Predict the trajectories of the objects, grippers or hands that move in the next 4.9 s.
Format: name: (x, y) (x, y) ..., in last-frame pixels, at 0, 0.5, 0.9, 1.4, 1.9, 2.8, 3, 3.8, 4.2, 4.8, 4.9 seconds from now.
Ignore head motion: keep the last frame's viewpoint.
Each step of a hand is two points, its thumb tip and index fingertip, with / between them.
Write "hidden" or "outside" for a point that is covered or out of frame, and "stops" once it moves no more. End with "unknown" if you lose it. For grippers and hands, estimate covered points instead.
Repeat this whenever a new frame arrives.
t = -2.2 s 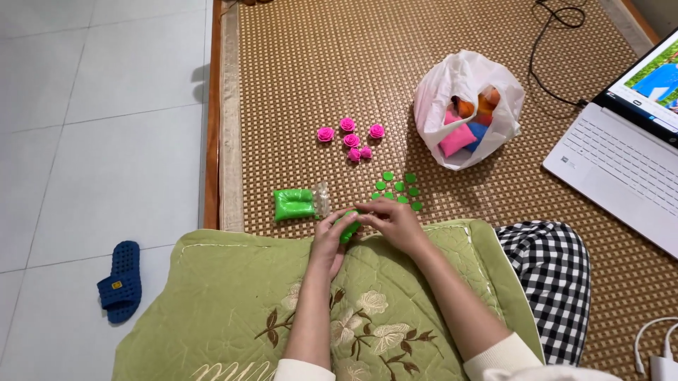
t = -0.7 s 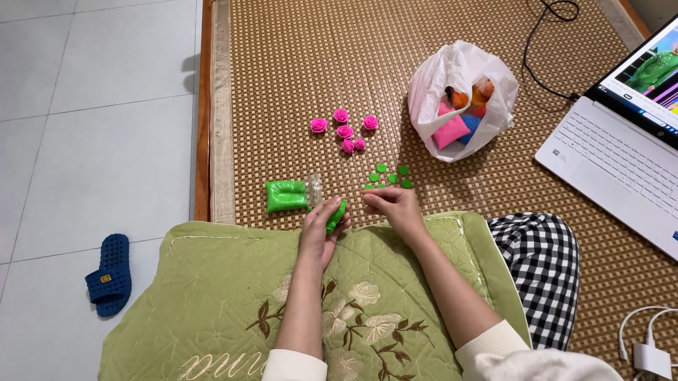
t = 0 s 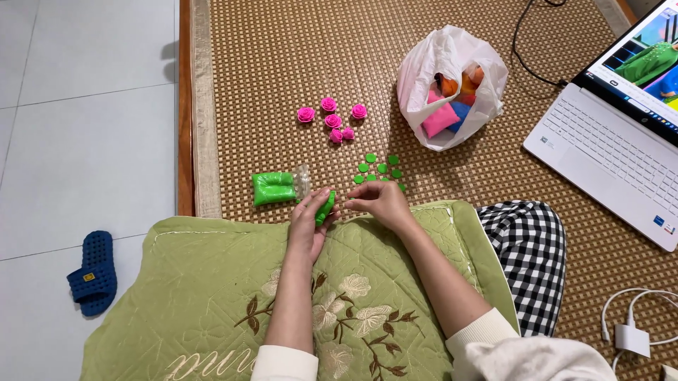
green clay lump: (325, 207) (330, 209) (332, 212) (316, 191) (319, 193) (312, 190) (314, 188) (316, 184) stops
small green clay disc: hidden hidden hidden hidden (317, 222) (346, 193) (345, 192) (346, 195) (350, 200) stops
left hand: (327, 193)/(329, 189) (336, 194)/(335, 188) (340, 198)/(338, 193) (272, 197)/(299, 179) (268, 202)/(301, 187) (343, 193)/(338, 189) (348, 199)/(341, 193) (351, 201)/(344, 195) (357, 206)/(350, 196) (351, 206)/(347, 198) (357, 208)/(350, 200)
right hand: (346, 207)/(348, 193) (342, 207)/(342, 192) (344, 196)/(343, 188) (314, 221)/(314, 214) (322, 218)/(334, 229) (347, 198)/(347, 195) (348, 195)/(347, 189) (348, 195)/(343, 189) (353, 198)/(352, 194) stops

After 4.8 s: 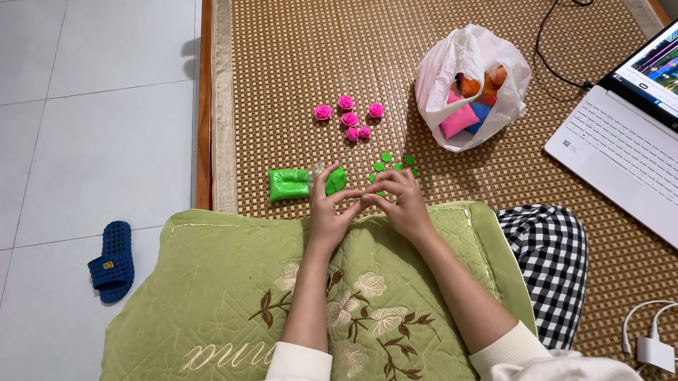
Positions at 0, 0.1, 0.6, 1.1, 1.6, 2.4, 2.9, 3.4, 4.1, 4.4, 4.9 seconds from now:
green clay lump: (335, 181) (337, 180) (338, 183) (339, 184) (337, 182) (323, 189) (336, 196) (344, 208) (321, 199) (328, 200) (341, 206)
left hand: (367, 203)/(362, 195) (373, 205)/(366, 197) (369, 206)/(364, 199) (372, 205)/(364, 204) (369, 204)/(364, 198) (337, 188)/(321, 161) (353, 195)/(342, 184) (363, 198)/(362, 201) (321, 183)/(327, 187) (328, 183)/(335, 186) (347, 194)/(349, 192)
right hand: (366, 197)/(366, 192) (365, 194)/(365, 194) (368, 196)/(369, 192) (364, 199)/(364, 193) (368, 189)/(363, 184) (369, 184)/(371, 183) (371, 183)/(366, 173) (357, 206)/(352, 194) (374, 177)/(369, 184) (359, 192)/(356, 184) (353, 196)/(352, 184)

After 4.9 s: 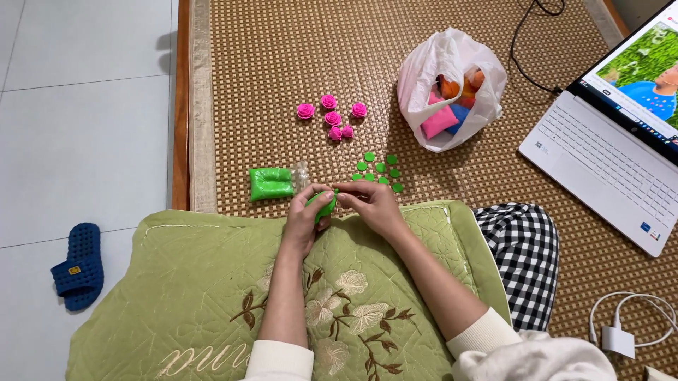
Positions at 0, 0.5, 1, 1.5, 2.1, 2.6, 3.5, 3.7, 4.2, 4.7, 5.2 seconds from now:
green clay lump: (324, 205) (329, 208) (317, 201) (315, 199) (321, 184) (317, 188) (314, 187) (317, 187) (319, 180) stops
small green clay disc: (336, 190) hidden hidden hidden hidden hidden (315, 215) (320, 212) (346, 187) (350, 188) (350, 195)
left hand: (331, 193)/(332, 192) (333, 193)/(333, 197) (317, 186)/(319, 189) (313, 183)/(316, 185) (272, 184)/(308, 170) (265, 195)/(304, 178) (261, 185)/(295, 160) (281, 176)/(312, 161) (351, 197)/(344, 189) (357, 202)/(347, 191) (352, 201)/(347, 195)
right hand: (336, 196)/(335, 183) (338, 193)/(335, 193) (342, 194)/(343, 187) (345, 194)/(346, 184) (313, 217)/(315, 212) (308, 236)/(310, 229) (319, 218)/(318, 212) (322, 220)/(323, 210) (349, 190)/(350, 187) (353, 186)/(351, 185) (355, 195)/(352, 187)

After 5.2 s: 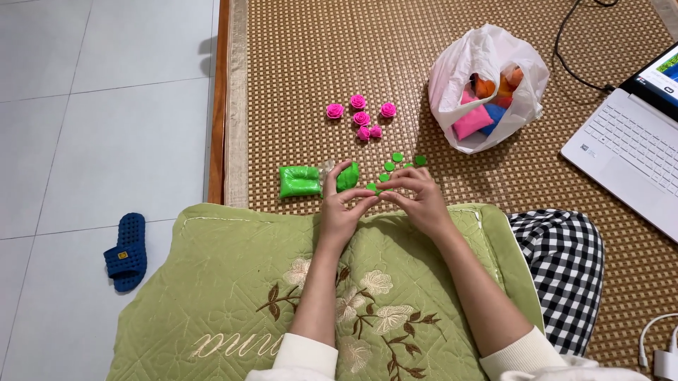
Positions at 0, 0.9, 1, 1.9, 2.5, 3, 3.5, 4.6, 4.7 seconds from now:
green clay lump: (347, 177) (351, 177) (350, 177) (353, 177) (351, 177) (348, 179) (336, 188) (360, 213) (360, 213)
small green clay disc: (378, 194) (379, 194) (377, 193) (377, 196) (374, 196) (377, 192) (403, 195) hidden hidden
left hand: (380, 200)/(375, 194) (386, 203)/(381, 194) (383, 199)/(378, 195) (384, 199)/(379, 196) (383, 199)/(378, 195) (380, 203)/(375, 193) (354, 188)/(339, 177) (373, 198)/(374, 199) (373, 199)/(374, 200)
right hand: (382, 194)/(380, 186) (379, 191)/(378, 192) (378, 191)/(376, 192) (380, 195)/(379, 187) (377, 195)/(376, 184) (380, 194)/(381, 186) (403, 196)/(406, 193) (377, 204)/(372, 195) (377, 203)/(372, 196)

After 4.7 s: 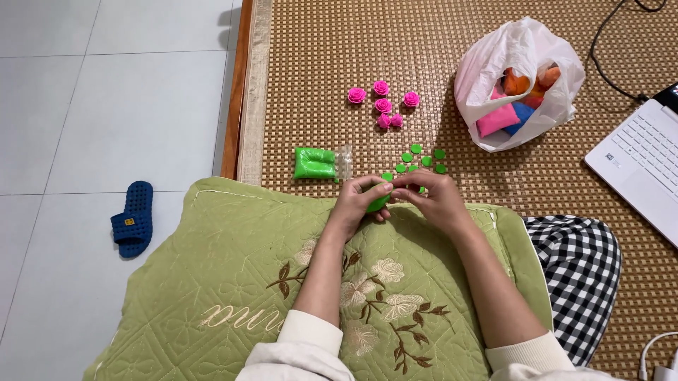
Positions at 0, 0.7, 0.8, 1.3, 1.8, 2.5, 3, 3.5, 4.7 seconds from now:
green clay lump: (377, 200) (369, 192) (369, 189) (374, 189) (365, 181) (366, 173) (361, 175) (360, 172) (365, 164)
left hand: (392, 187)/(393, 188) (376, 173)/(379, 179) (374, 171)/(379, 178) (379, 168)/(384, 178) (359, 157)/(372, 164) (325, 158)/(354, 156) (311, 172)/(348, 166) (309, 166)/(345, 160) (405, 187)/(398, 175)
right hand: (395, 192)/(391, 184) (430, 166)/(422, 170) (418, 171)/(413, 173) (399, 180)/(396, 175) (394, 188)/(392, 179) (368, 198)/(369, 192) (356, 210)/(359, 211) (358, 203)/(358, 200) (404, 177)/(403, 176)

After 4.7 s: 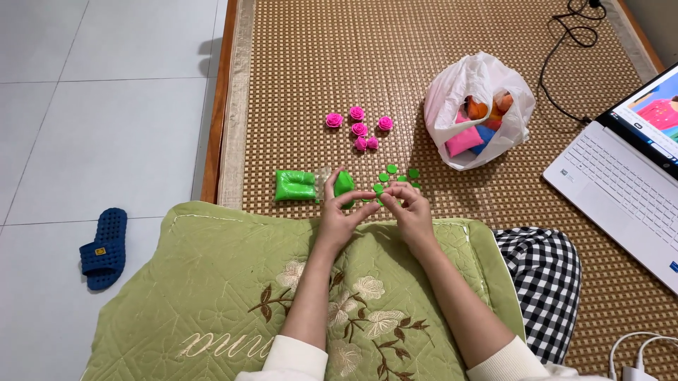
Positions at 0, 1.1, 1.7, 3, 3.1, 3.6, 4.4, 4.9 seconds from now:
green clay lump: (343, 185) (347, 184) (346, 184) (347, 185) (349, 185) (346, 186) (321, 189) (337, 196)
small green clay disc: (379, 199) (379, 200) (379, 200) (379, 201) (376, 203) (375, 203) (361, 179) (361, 183)
left hand: (382, 207)/(375, 195) (381, 206)/(374, 202) (378, 207)/(374, 202) (379, 208)/(375, 203) (382, 209)/(376, 204) (379, 211)/(374, 205) (343, 190)/(315, 163) (352, 198)/(346, 188)
right hand: (381, 196)/(380, 196) (381, 205)/(381, 195) (378, 206)/(380, 189) (377, 210)/(380, 186) (378, 206)/(380, 200) (377, 203)/(377, 190) (361, 178)/(363, 174) (370, 176)/(366, 172)

